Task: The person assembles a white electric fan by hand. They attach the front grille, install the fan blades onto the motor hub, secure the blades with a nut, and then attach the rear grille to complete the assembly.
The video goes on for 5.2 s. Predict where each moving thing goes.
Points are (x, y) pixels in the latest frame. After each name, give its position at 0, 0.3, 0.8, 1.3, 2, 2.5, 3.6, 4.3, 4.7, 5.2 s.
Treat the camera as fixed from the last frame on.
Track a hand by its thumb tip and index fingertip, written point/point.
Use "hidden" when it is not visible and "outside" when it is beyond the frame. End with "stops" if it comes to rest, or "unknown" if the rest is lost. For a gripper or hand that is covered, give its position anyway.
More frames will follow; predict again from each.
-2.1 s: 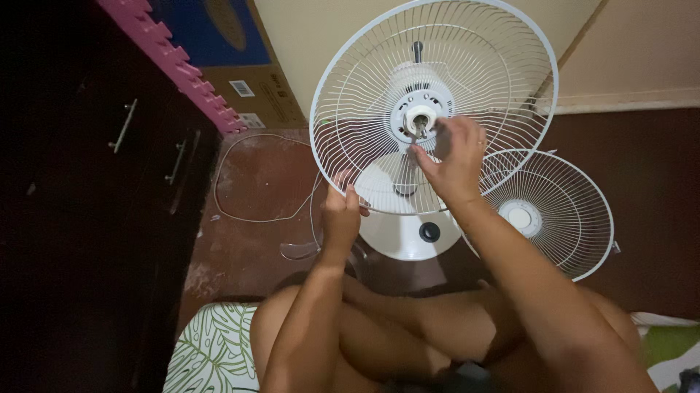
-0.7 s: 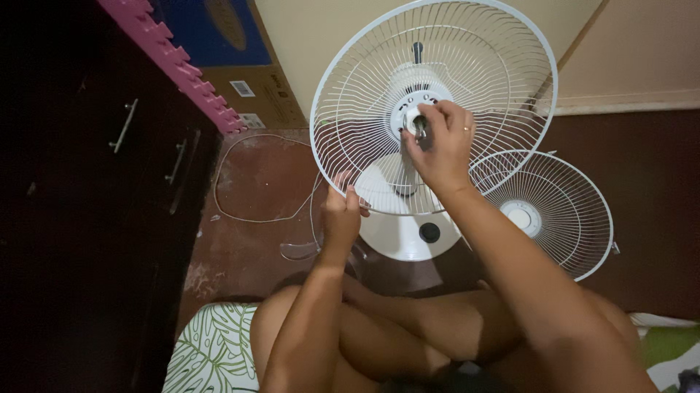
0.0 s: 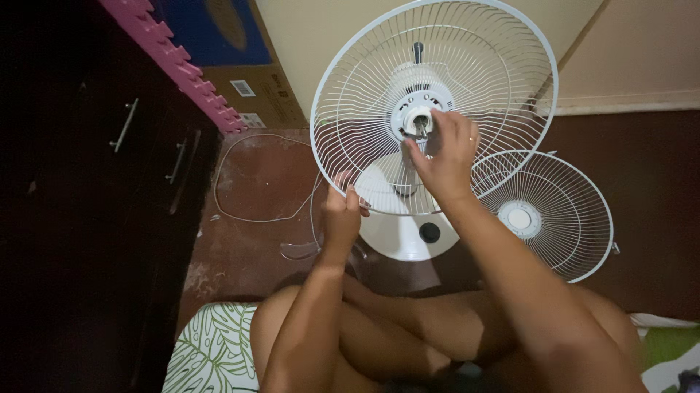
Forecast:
right hand: (408, 143)/(435, 112) (406, 136)/(418, 108) (412, 150)/(438, 119) (403, 140)/(422, 108) (406, 138)/(421, 109) (410, 152)/(441, 118) (405, 140)/(428, 110) (408, 147)/(437, 119) (403, 136)/(416, 109) (408, 149)/(439, 121)

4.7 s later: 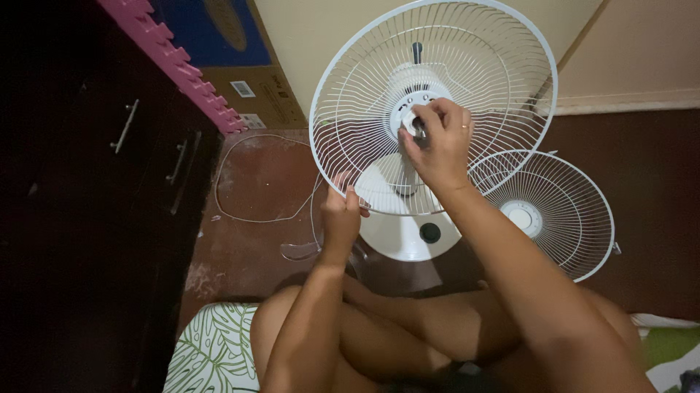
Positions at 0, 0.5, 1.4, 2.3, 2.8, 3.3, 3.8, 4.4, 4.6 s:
white plastic lock nut: (416, 122) (419, 123) (419, 131) (379, 266) (386, 254) (392, 244) (398, 234) (398, 240) (398, 240)
right hand: (403, 136)/(416, 109) (408, 149)/(438, 121) (404, 146)/(422, 119) (385, 276)/(373, 258) (398, 238)/(390, 225) (397, 245)/(397, 230) (396, 258)/(398, 238) (516, 151)/(535, 129) (504, 159)/(505, 152)

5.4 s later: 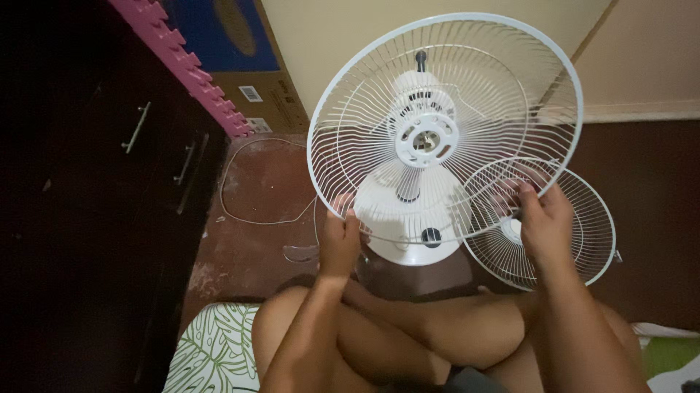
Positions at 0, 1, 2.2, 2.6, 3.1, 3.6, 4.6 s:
white wire rear fan grille with open hub: (436, 133) (275, 186) (334, 200) stops
left hand: (351, 211)/(351, 195) (232, 277)/(235, 262) (286, 235)/(289, 232) (289, 238)/(291, 235) (289, 239)/(290, 236) (290, 241)/(288, 233) (305, 217)/(303, 199)
right hand: (525, 184)/(517, 172) (377, 228)/(377, 196) (380, 222)/(383, 212) (382, 223)/(386, 213) (384, 221)/(385, 223) (381, 219)/(383, 224) (482, 191)/(469, 184)

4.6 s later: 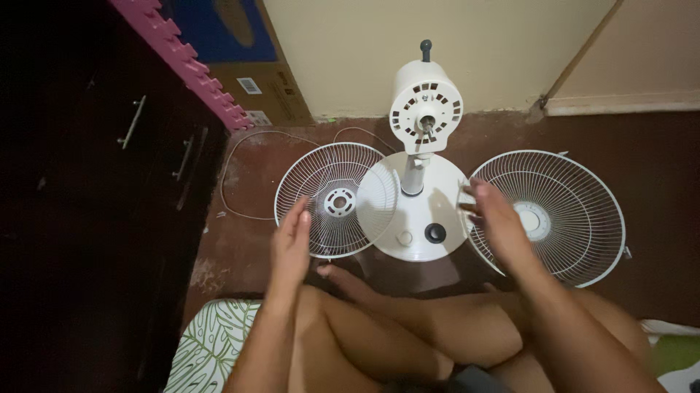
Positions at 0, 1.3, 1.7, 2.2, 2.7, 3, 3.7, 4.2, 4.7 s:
white wire rear fan grille with open hub: (337, 201) (337, 201) (337, 201) (335, 200) (326, 190) (308, 172) (330, 159) (424, 140) (442, 132)
left hand: (306, 213)/(304, 196) (276, 193)/(275, 184) (274, 205)/(260, 203) (282, 221)/(283, 228) (283, 224)/(284, 227) (280, 225)/(287, 227) (273, 210)/(280, 203) (310, 210)/(312, 195) (336, 196)/(338, 179)
right hand: (482, 188)/(470, 181) (432, 190)/(437, 184) (405, 197)/(411, 200) (382, 215)/(385, 223) (379, 203)/(381, 203) (366, 189)/(370, 176) (426, 224)/(436, 198) (520, 226)/(525, 202) (528, 201)/(528, 184)

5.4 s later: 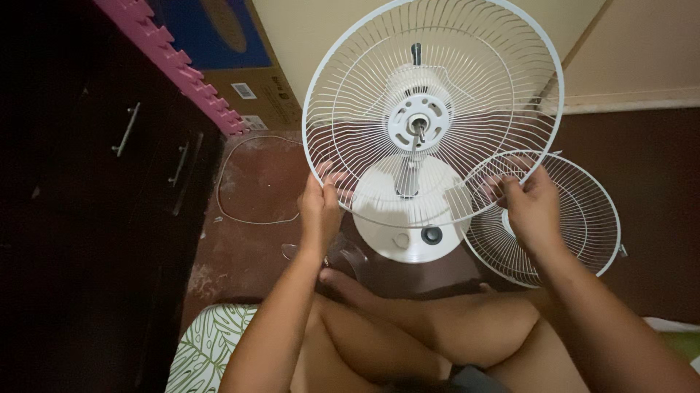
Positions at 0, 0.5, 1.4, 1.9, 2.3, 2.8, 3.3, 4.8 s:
white plastic lock nut: (401, 240) (401, 240) (401, 240) (401, 240) (401, 240) (401, 240) (401, 240) (416, 121)
left hand: (329, 180)/(331, 164) (330, 176)/(331, 157) (343, 170)/(349, 161) (343, 171)/(349, 163) (340, 170)/(347, 164) (342, 172)/(349, 165) stops
right hand: (507, 177)/(507, 161) (503, 173)/(504, 156) (504, 161)/(506, 152) (415, 253)/(413, 241) (402, 241)/(397, 226) (405, 254)/(401, 244) (398, 288)/(386, 270) (415, 143)/(422, 108)

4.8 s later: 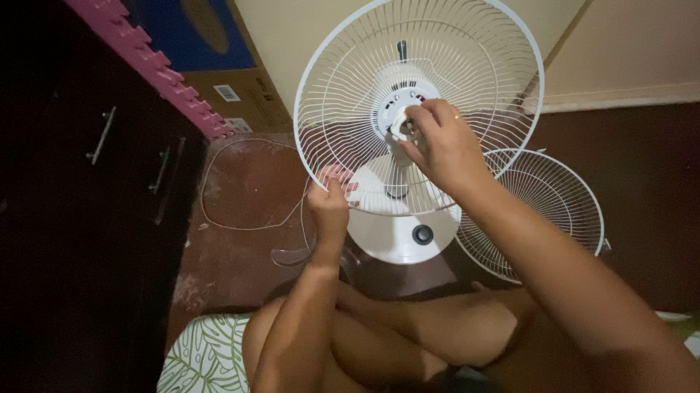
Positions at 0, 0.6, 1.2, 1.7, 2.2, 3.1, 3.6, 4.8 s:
right hand: (403, 146)/(409, 111) (412, 143)/(406, 107) (390, 138)/(421, 115) (397, 140)/(406, 113) (400, 142)/(408, 110) (382, 128)/(420, 115) (398, 142)/(410, 107) (394, 139)/(413, 110)

